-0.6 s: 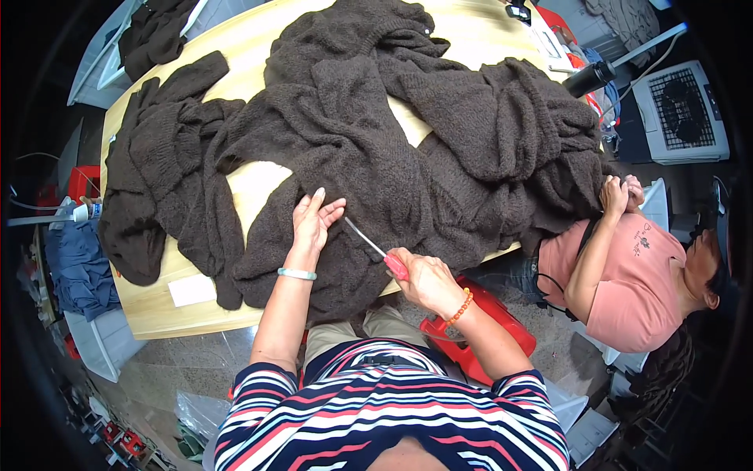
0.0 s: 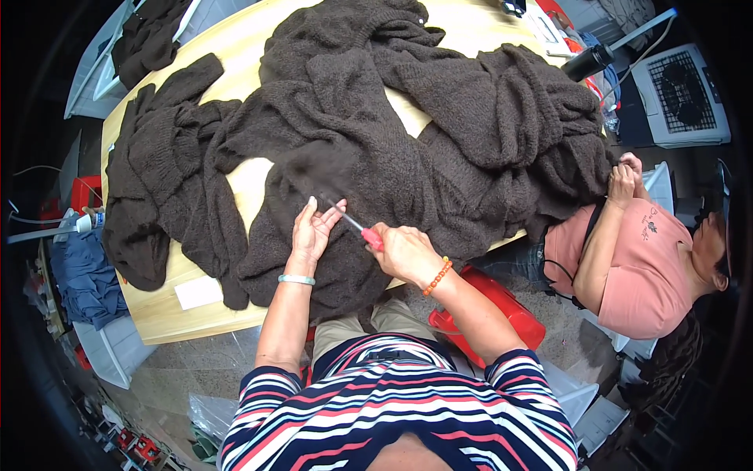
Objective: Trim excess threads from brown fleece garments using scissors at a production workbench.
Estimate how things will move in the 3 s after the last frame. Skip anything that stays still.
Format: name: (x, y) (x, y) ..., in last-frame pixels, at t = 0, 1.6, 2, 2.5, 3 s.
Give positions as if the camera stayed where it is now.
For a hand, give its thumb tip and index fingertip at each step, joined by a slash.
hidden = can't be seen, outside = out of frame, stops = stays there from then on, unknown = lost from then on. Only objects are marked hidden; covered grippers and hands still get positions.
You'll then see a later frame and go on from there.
red-handled metal tool: (362, 230) (416, 274) (418, 271) (398, 291) hidden
brown fleece garment: (332, 188) (329, 193) (337, 178) (368, 179) (543, 160)
left hand: (311, 195)/(322, 201) (365, 227)/(358, 237) (349, 235)/(337, 241) (399, 249)/(390, 247) (530, 230)/(548, 183)
right hand: (371, 250)/(379, 243) (425, 291)/(428, 279) (426, 289)/(424, 274) (407, 297)/(402, 284) (539, 187)/(552, 164)

